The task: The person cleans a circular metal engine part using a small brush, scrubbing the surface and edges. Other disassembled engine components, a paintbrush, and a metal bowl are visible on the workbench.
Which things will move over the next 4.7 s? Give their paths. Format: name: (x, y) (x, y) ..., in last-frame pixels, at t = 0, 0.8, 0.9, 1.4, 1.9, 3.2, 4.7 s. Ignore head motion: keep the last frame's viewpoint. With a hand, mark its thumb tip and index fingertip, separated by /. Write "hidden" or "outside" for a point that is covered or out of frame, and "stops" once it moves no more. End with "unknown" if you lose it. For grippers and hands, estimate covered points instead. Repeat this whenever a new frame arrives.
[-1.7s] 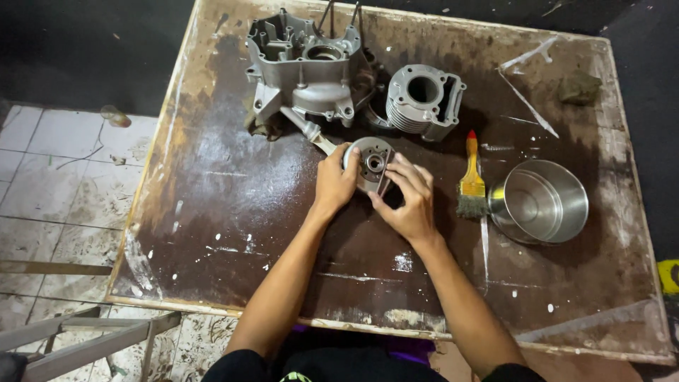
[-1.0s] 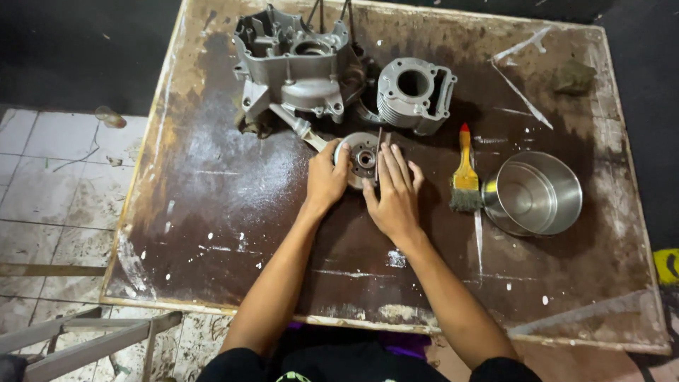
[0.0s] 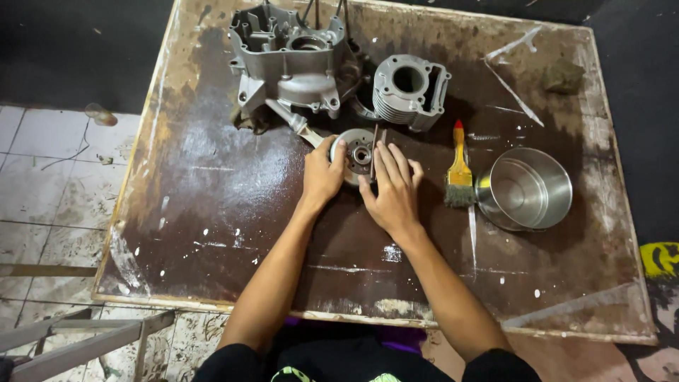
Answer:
folded strip of brown sandpaper: (377, 147) (377, 162) (378, 150) (377, 161) (380, 149) (379, 158) (376, 152)

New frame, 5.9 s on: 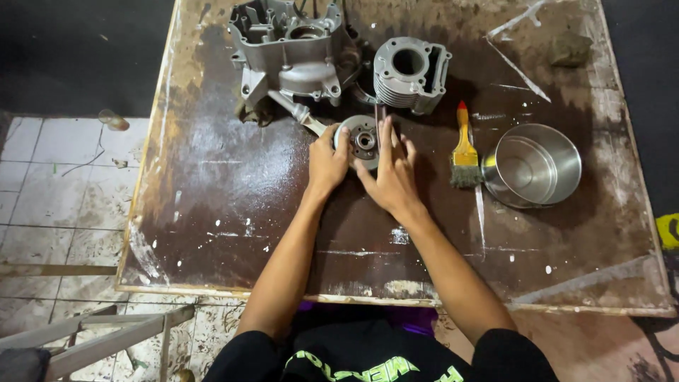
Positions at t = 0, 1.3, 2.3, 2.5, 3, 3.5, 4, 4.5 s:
right hand: (356, 163)/(391, 118) (358, 156)/(374, 129) (360, 157)/(377, 131) (361, 161)/(377, 136) (360, 163)/(378, 139) (360, 167)/(377, 136) (357, 167)/(373, 141) (349, 172)/(378, 129)

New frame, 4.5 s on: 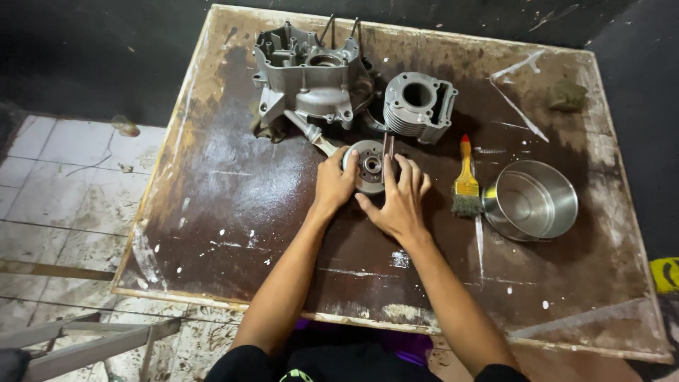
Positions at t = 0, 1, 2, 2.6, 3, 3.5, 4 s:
right hand: (358, 196)/(387, 158) (370, 182)/(387, 155) (372, 182)/(384, 161) (379, 179)/(389, 159) (373, 182)/(382, 168) (368, 180)/(385, 157) (366, 191)/(384, 167)

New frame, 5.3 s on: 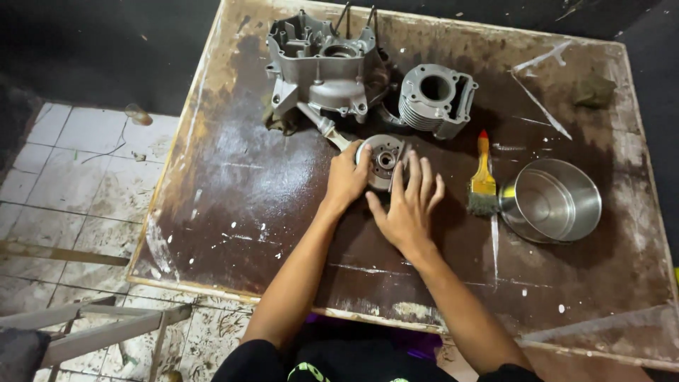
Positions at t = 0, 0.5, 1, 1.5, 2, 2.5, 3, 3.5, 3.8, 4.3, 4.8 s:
folded strip of brown sandpaper: (400, 160) (402, 156) (397, 168) (398, 153) (399, 166) (397, 172) (398, 165) (401, 171) (404, 171) (372, 177) (375, 164)
left hand: (368, 145)/(366, 143) (368, 149)/(364, 146) (365, 149)/(362, 145) (365, 153)/(361, 150) (366, 153)/(361, 148) (365, 154)/(360, 151) (366, 160)/(360, 156) (365, 160)/(360, 157) (365, 160)/(361, 158) (353, 158)/(359, 174) (352, 159)/(364, 166)
right hand: (369, 194)/(400, 163) (383, 184)/(400, 159) (374, 196)/(396, 168) (385, 183)/(398, 158) (385, 191)/(398, 169) (377, 198)/(395, 171) (381, 189)/(397, 167) (408, 188)/(406, 176) (411, 177)/(414, 173) (372, 188)/(377, 167) (360, 197)/(369, 178)

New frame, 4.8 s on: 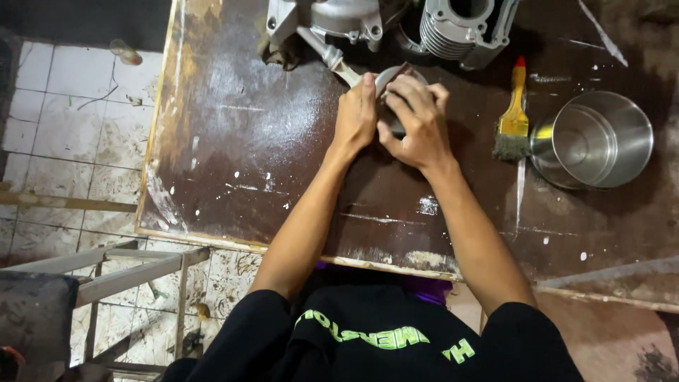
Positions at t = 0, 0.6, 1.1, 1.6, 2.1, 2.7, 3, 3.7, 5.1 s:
right hand: (376, 123)/(387, 98) (384, 106)/(395, 89) (378, 118)/(391, 95) (384, 108)/(391, 91) (394, 93)/(404, 67) (395, 96)/(406, 68) (384, 107)/(400, 73) (383, 111)/(402, 74) (381, 133)/(390, 102)

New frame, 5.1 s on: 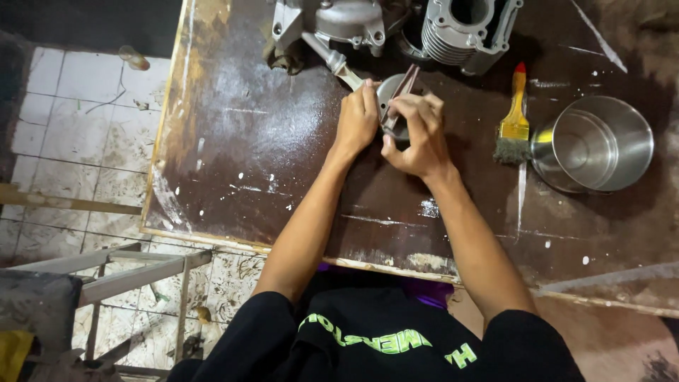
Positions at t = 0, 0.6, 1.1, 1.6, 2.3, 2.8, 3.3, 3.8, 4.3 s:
folded strip of brown sandpaper: (402, 91) (412, 87) (406, 81) (411, 78) (406, 83) (417, 77) (417, 82) (405, 87) (402, 88)
right hand: (384, 135)/(394, 104) (393, 122)/(395, 105) (397, 107)/(395, 104) (406, 103)/(405, 98) (396, 107)/(397, 104) (407, 97)/(408, 91) (405, 95)/(407, 92) (397, 109)/(394, 102) (397, 114)/(392, 106)

